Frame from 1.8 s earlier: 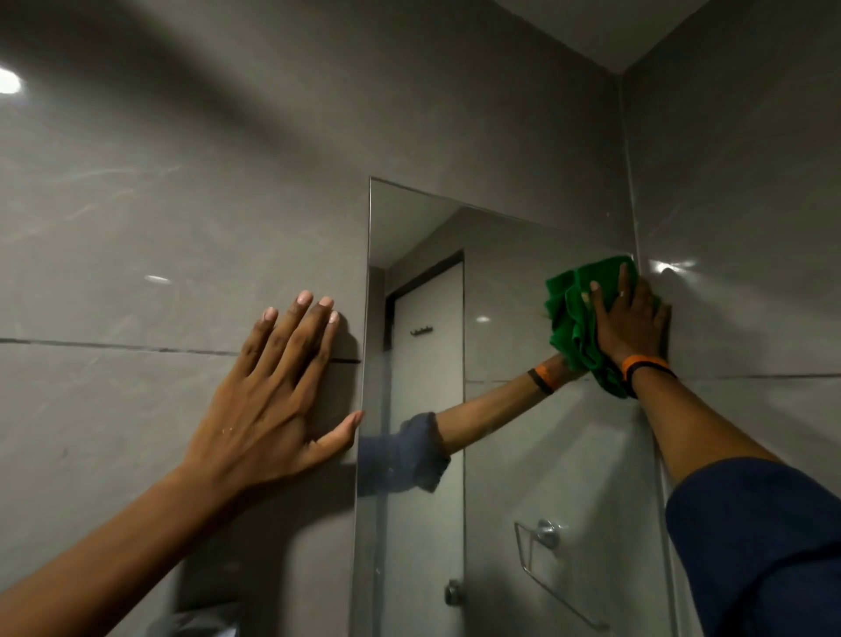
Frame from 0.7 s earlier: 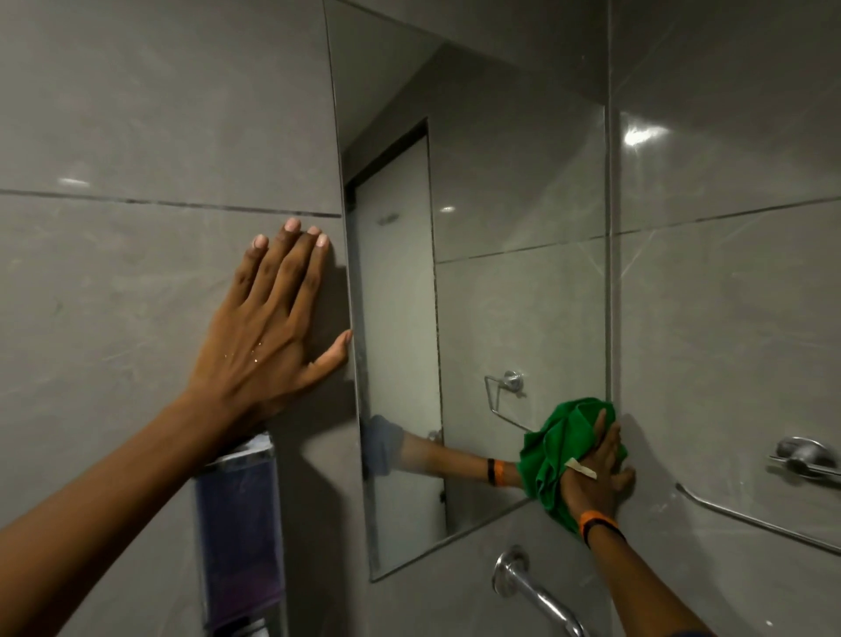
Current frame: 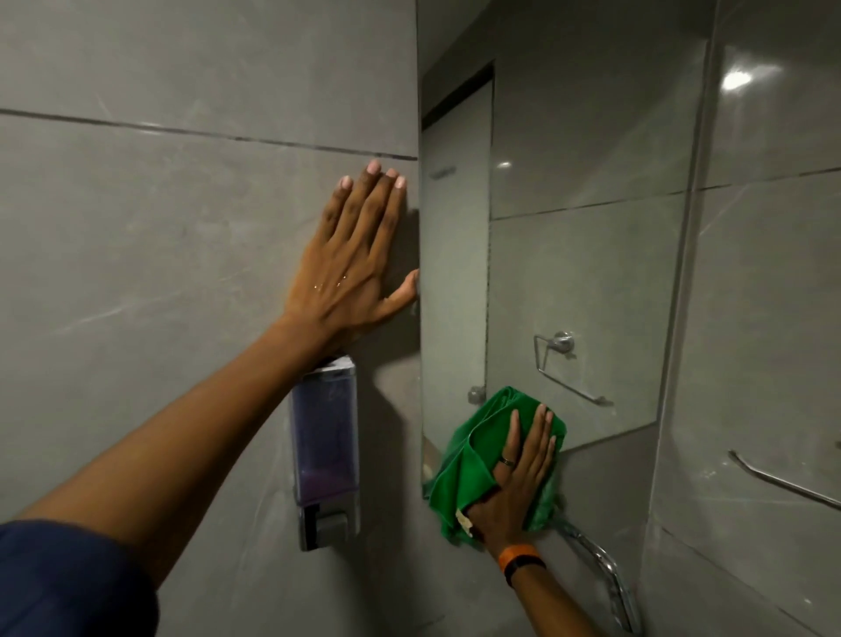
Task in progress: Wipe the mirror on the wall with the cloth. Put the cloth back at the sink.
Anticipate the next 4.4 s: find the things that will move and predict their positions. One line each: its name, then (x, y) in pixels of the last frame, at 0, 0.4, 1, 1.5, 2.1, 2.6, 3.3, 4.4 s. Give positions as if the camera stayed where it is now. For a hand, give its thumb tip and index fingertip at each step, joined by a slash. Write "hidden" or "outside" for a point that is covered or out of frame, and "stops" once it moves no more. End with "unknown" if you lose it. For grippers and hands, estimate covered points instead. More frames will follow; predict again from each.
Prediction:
green cloth: (495, 464) (463, 449) (462, 252) outside (463, 38) (457, 264) (448, 464) outside
left hand: (419, 263)/(392, 175) (415, 258)/(391, 175) (393, 203)/(364, 125) (382, 146)/(343, 56) (376, 172)/(344, 85) (366, 247)/(352, 172) (231, 391)/(213, 325) outside
right hand: (460, 456)/(520, 410) (418, 450)/(485, 388) (407, 237)/(468, 164) outside (418, 5)/outside (416, 264)/(420, 201) (415, 466)/(418, 417) outside

